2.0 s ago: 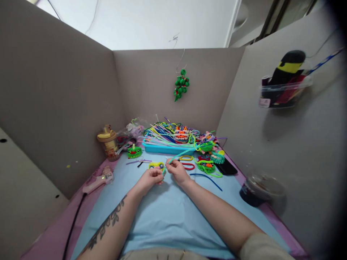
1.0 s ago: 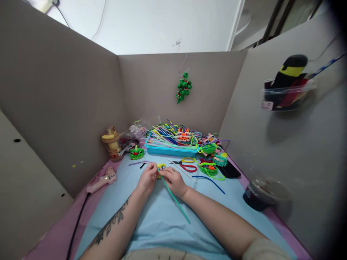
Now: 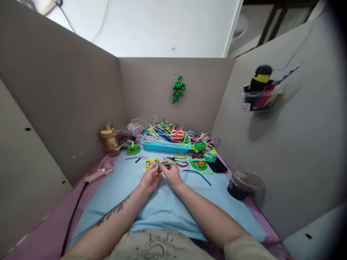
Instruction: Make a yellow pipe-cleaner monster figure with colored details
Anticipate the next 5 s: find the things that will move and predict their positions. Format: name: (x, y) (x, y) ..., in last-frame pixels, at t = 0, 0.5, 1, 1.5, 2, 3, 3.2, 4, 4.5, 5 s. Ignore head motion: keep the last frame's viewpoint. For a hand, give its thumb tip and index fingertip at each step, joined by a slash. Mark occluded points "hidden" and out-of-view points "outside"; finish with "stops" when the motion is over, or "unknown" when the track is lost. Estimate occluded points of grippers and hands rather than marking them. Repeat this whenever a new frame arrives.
teal green pipe cleaner: (175, 162) (172, 160) (175, 156) (167, 155) (167, 158) (165, 154) (167, 155) (161, 154) (171, 159) (169, 163)
left hand: (159, 165)/(157, 165) (160, 166)/(160, 166) (162, 170)/(161, 172) (161, 170)/(160, 173) (161, 172)/(162, 174) (160, 173)/(159, 175) (160, 173)/(160, 175) (162, 172)/(160, 177) (163, 173)/(161, 177) (160, 168)/(158, 172)
right hand: (161, 165)/(161, 165) (162, 163)/(163, 164) (164, 166)/(163, 166) (163, 168)/(163, 169) (164, 171)/(165, 172) (164, 170)/(163, 172) (165, 170)/(163, 172) (162, 169)/(162, 172) (162, 167)/(163, 166) (162, 165)/(163, 165)

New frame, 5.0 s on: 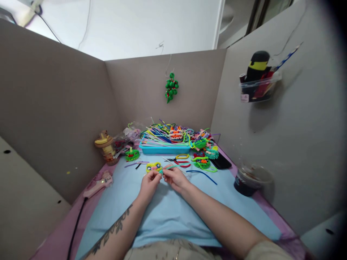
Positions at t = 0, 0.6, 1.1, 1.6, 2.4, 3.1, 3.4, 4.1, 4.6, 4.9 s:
teal green pipe cleaner: (170, 167) (171, 166) (171, 166) (160, 160) (167, 162) (161, 160) (171, 164) (170, 167) stops
right hand: (163, 171)/(165, 170) (162, 171)/(163, 172) (164, 175)/(162, 176) (162, 173)/(163, 171) (163, 176)/(164, 178) (162, 174)/(163, 172) (163, 171)/(164, 173) (163, 172)/(166, 171) stops

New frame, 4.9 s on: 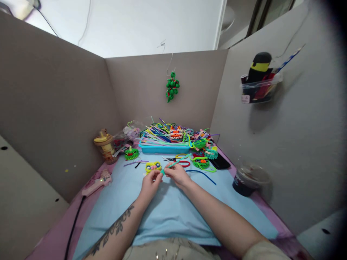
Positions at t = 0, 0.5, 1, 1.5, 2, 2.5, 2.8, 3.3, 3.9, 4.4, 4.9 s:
teal green pipe cleaner: (169, 167) (168, 167) (164, 163) (166, 164) (168, 168) (167, 169) (167, 169) (167, 171) (162, 173) (162, 175) (159, 173)
right hand: (164, 170)/(166, 169) (162, 172)/(164, 172) (162, 174)/(162, 172) (162, 174)/(164, 174) (164, 170)/(164, 171) (163, 170)/(164, 171) (163, 171)/(163, 171) (161, 171)/(160, 171) (163, 172)/(159, 171) (164, 173)/(163, 176) (161, 173)/(161, 174)

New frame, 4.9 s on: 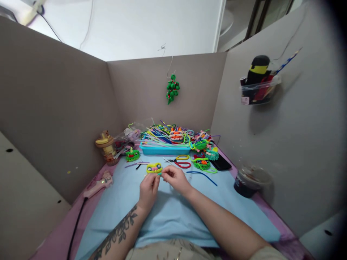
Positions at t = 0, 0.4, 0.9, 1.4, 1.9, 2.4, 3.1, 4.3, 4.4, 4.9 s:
left hand: (158, 178)/(161, 180) (160, 177)/(163, 177) (161, 177)/(162, 179) (165, 177)/(165, 181) (164, 177)/(163, 179) (160, 174)/(158, 179) (156, 172)/(154, 176) (161, 178)/(162, 174) (162, 179)/(163, 172) (160, 178)/(163, 175)

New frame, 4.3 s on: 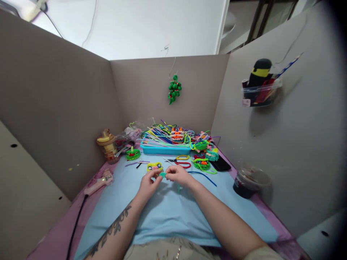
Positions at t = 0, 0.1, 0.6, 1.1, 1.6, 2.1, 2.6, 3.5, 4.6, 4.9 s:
left hand: (161, 177)/(162, 173) (162, 178)/(164, 171) (160, 177)/(163, 174) (161, 178)/(164, 175) (161, 176)/(161, 179) (160, 174)/(160, 176) (160, 174)/(159, 176) (161, 175)/(162, 174) (157, 170)/(157, 175) (158, 171)/(160, 172)

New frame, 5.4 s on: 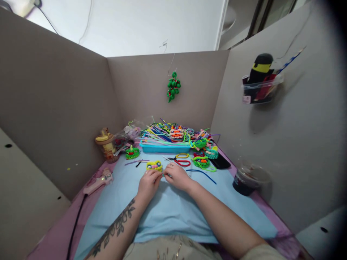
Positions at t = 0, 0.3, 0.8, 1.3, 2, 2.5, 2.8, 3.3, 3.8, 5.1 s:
left hand: (161, 176)/(164, 174) (160, 175)/(161, 176) (160, 174)/(160, 177) (159, 172)/(159, 175) (162, 174)/(163, 172) (156, 170)/(157, 173) (156, 169)/(157, 170) (157, 168)/(157, 169) (162, 172)/(161, 175) (160, 172)/(158, 177)

